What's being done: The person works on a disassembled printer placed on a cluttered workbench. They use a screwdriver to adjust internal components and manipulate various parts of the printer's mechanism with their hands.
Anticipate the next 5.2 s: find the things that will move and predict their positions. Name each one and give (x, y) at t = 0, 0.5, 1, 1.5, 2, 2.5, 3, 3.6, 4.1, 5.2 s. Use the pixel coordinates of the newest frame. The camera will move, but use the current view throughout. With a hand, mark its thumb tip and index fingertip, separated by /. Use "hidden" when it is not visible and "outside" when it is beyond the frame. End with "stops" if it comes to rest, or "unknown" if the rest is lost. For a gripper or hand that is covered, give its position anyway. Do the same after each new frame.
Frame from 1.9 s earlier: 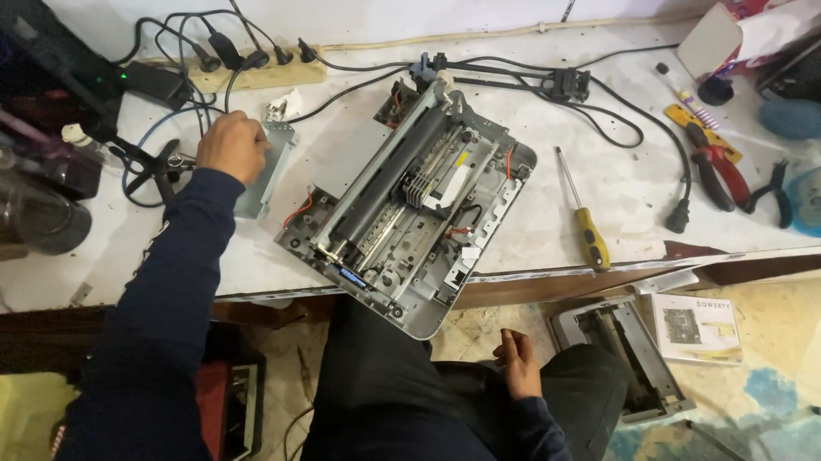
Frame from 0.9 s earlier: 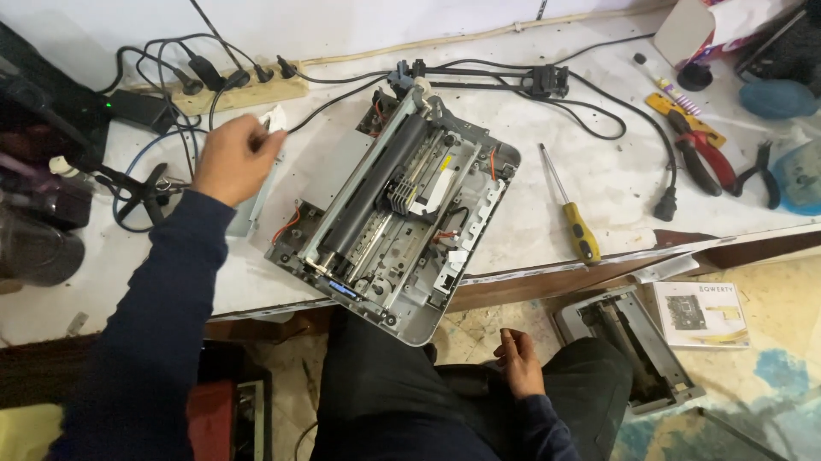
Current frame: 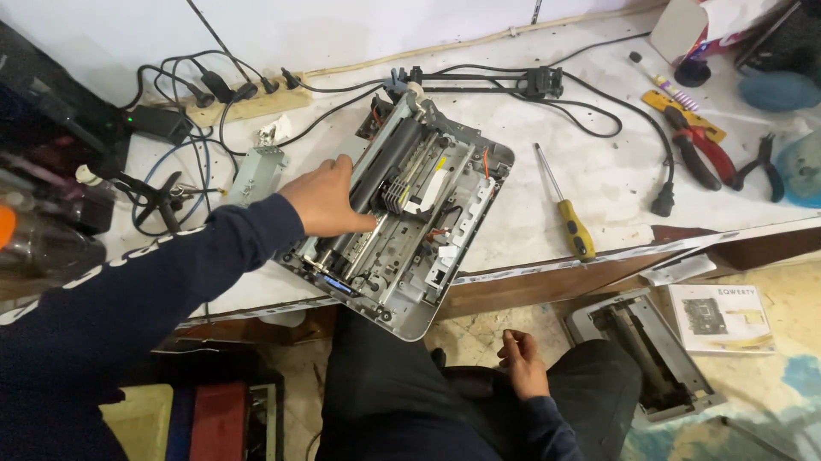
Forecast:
disassembled gray printer: (398, 205) (394, 203) (392, 201) (397, 204) (402, 208) (414, 207) (413, 204) (428, 208) (424, 203) (433, 204)
left hand: (376, 225)/(347, 173) (378, 223)/(352, 164) (376, 217)/(351, 152) (375, 214)/(356, 157) (382, 217)/(358, 170) (376, 221)/(356, 165) (372, 213)/(357, 163) (364, 216)/(353, 156) (363, 217)/(353, 140) (367, 220)/(356, 163)
right hand: (508, 334)/(506, 336) (507, 335)/(506, 336) (506, 334)/(503, 336) (504, 333)/(502, 335) (551, 206)/(556, 208) (473, 130)/(484, 132) (475, 133)/(483, 134) (471, 131)/(482, 133) (431, 203)/(443, 206) (425, 195)/(445, 194)

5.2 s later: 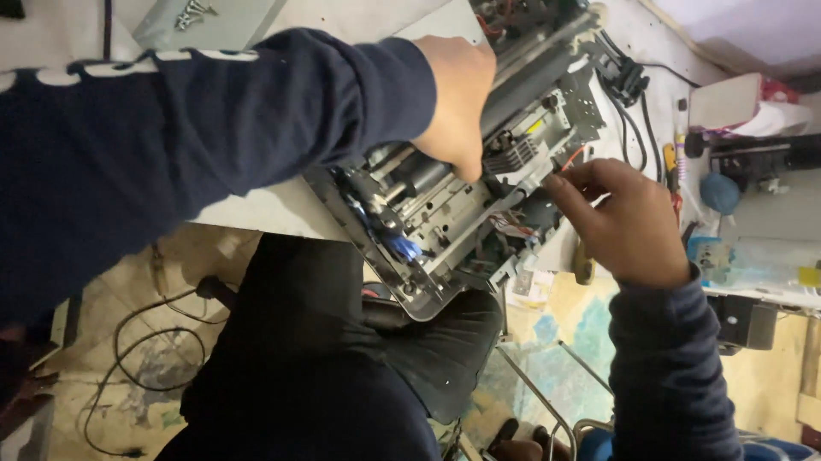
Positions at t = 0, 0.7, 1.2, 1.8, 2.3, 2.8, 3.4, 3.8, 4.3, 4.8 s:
disassembled gray printer: (475, 151) (479, 156) (483, 156) (491, 156) (489, 151) stops
left hand: (470, 180)/(470, 73) (474, 170)/(471, 74) (470, 164)/(465, 86) (475, 163)/(477, 86) (481, 168)/(481, 106) (489, 183)/(475, 87) (497, 181)/(473, 91) (493, 181)/(464, 93) (501, 181)/(477, 73) (499, 178)/(475, 82)
right hand: (548, 184)/(560, 190) (516, 180)/(525, 205) (519, 182)/(521, 198) (523, 179)/(526, 201) (605, 125)/(597, 142) (607, 124)/(613, 136) (610, 150)/(605, 162) (567, 180)/(568, 171) (581, 160)/(582, 157) (581, 158)/(607, 145)

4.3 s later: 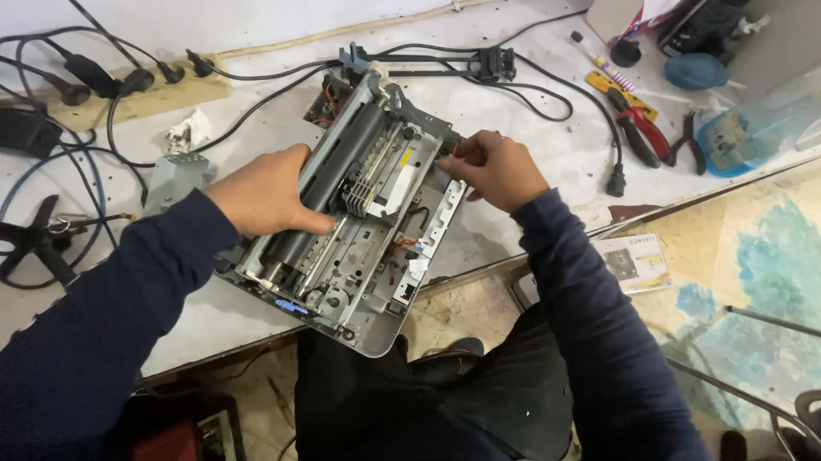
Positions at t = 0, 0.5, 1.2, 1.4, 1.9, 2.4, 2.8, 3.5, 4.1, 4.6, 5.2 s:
disassembled gray printer: (353, 205) (353, 207) (359, 206) (362, 205) (362, 200) (365, 196) (348, 201) (342, 204) (291, 201) (314, 202) (326, 202)
left hand: (343, 230)/(307, 168) (342, 228)/(311, 174) (344, 237)/(317, 172) (332, 230)/(317, 183) (335, 232)/(314, 178) (338, 231)/(311, 168) (340, 346)/(336, 336) (322, 332)/(335, 329) (292, 320)/(317, 317) (308, 307)/(319, 325) (324, 303)/(328, 326)
right hand: (444, 164)/(459, 157) (452, 161)/(469, 136) (461, 151)/(461, 136) (460, 149)/(462, 142) (449, 134)/(470, 149) (453, 132)/(479, 148) (453, 130)/(478, 149) (444, 140)/(460, 144) (404, 219)/(413, 235) (400, 216)/(410, 228) (407, 214)/(419, 219)

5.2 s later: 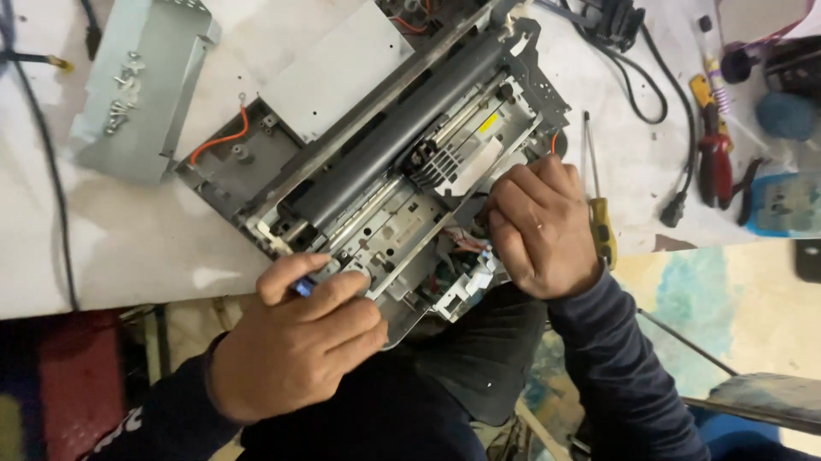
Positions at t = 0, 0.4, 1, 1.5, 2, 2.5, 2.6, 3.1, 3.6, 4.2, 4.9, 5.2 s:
disassembled gray printer: (391, 160) (398, 172) (398, 152) (400, 148) (376, 175) (358, 172) (360, 171) (368, 168) (367, 170) (363, 168) (387, 166) (383, 164)
left hand: (378, 312)/(371, 336) (362, 406)/(323, 367) (415, 315)/(264, 278) (404, 322)/(265, 269) (388, 324)/(255, 269) (393, 326)/(253, 268) (394, 323)/(258, 264) (388, 312)/(262, 258) (381, 313)/(263, 256) (386, 314)/(267, 257) (349, 308)/(280, 248) (310, 288)/(241, 206)
right hand: (499, 216)/(504, 221) (525, 195)/(513, 180) (553, 87)/(562, 119) (566, 88)/(581, 130) (443, 134)/(428, 60) (317, 141)/(295, 146) (339, 129)/(302, 140) (331, 122)/(319, 134) (349, 108)/(315, 137) (336, 157)/(333, 92) (551, 233)/(536, 200) (527, 263)/(526, 239)

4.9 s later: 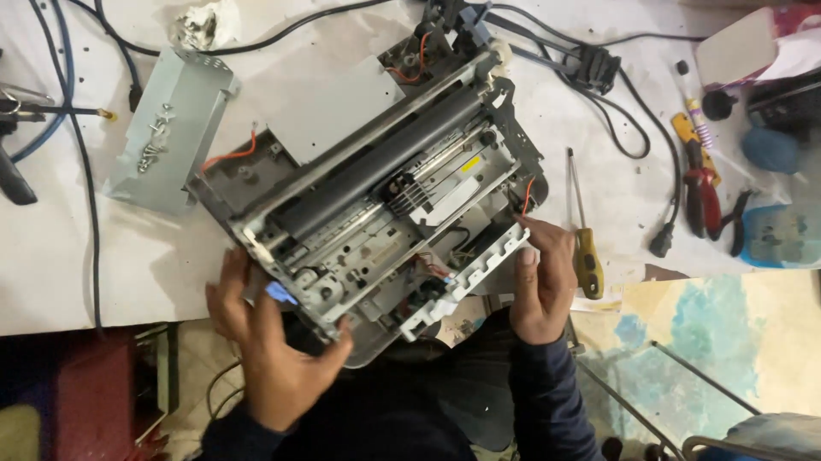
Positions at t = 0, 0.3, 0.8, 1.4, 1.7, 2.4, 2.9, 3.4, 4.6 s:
left hand: (342, 323)/(280, 266) (307, 303)/(246, 228) (311, 306)/(245, 229) (305, 329)/(234, 255) (304, 308)/(232, 225) (314, 302)/(244, 222) (301, 294)/(248, 220) (303, 297)/(250, 219) (302, 291)/(239, 220)
right hand: (528, 253)/(517, 223) (508, 282)/(508, 260) (516, 235)/(515, 234) (458, 237)/(458, 241) (455, 236)/(445, 244) (488, 196)/(479, 197) (523, 158)/(543, 203) (533, 148)/(558, 200) (534, 148)/(567, 204)

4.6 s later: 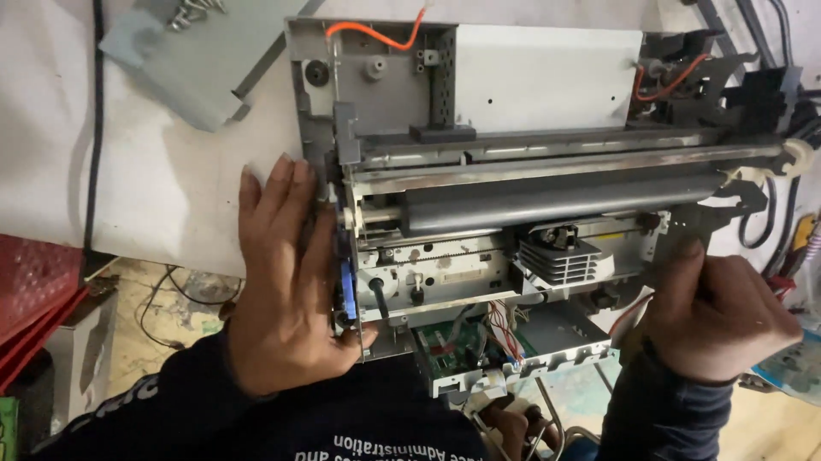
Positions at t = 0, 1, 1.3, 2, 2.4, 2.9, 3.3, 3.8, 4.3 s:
disassembled gray printer: (520, 211) (486, 194) (490, 205) (499, 232) (496, 226) (508, 230) (535, 226) (529, 186) (534, 233)
left hand: (387, 327)/(335, 207) (401, 383)/(324, 285) outside/(614, 430) (565, 398)/(595, 374) (555, 389)/(591, 369) (582, 394)/(596, 378) (552, 409)/(599, 384) (294, 398)/(281, 377) (379, 346)/(348, 329)
right hand: (702, 236)/(695, 311) (665, 260)/(672, 301) (683, 270)/(676, 299) (673, 271)/(670, 304) (679, 212)/(684, 255) (718, 226)/(711, 257) (723, 220)/(713, 249) (702, 198)/(701, 267) (707, 207)/(688, 253)

